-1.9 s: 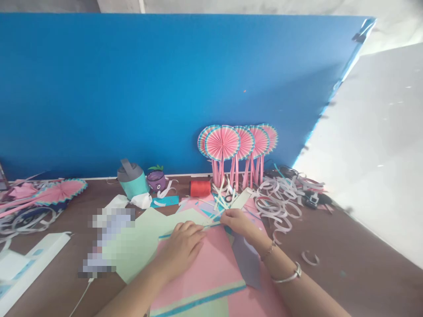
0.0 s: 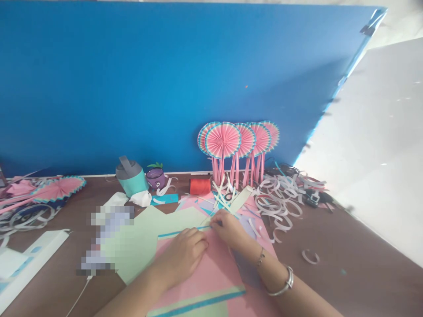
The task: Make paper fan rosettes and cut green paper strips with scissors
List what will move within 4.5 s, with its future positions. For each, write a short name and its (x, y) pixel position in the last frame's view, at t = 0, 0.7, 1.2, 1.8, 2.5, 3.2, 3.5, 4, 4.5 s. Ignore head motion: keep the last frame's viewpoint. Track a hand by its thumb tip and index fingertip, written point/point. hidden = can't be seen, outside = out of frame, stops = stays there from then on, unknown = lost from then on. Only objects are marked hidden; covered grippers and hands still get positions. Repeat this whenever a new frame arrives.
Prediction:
thin pale green paper strip: hidden hidden hidden hidden hidden hidden hidden (224, 231) (216, 215)
left hand: (205, 249)/(210, 251) (204, 255)/(213, 256) (203, 256)/(216, 253) (204, 256)/(217, 250) (203, 257)/(212, 255) (205, 257)/(215, 253) (205, 258)/(213, 254) (204, 252)/(216, 246) (196, 247)/(207, 248)
right hand: (216, 224)/(213, 230) (214, 222)/(212, 228) (215, 224)/(211, 227) (218, 221)/(215, 227) (215, 224)/(212, 227) (216, 222)/(214, 229) (215, 221)/(213, 227) (223, 202)/(222, 211) (231, 211)/(230, 219)

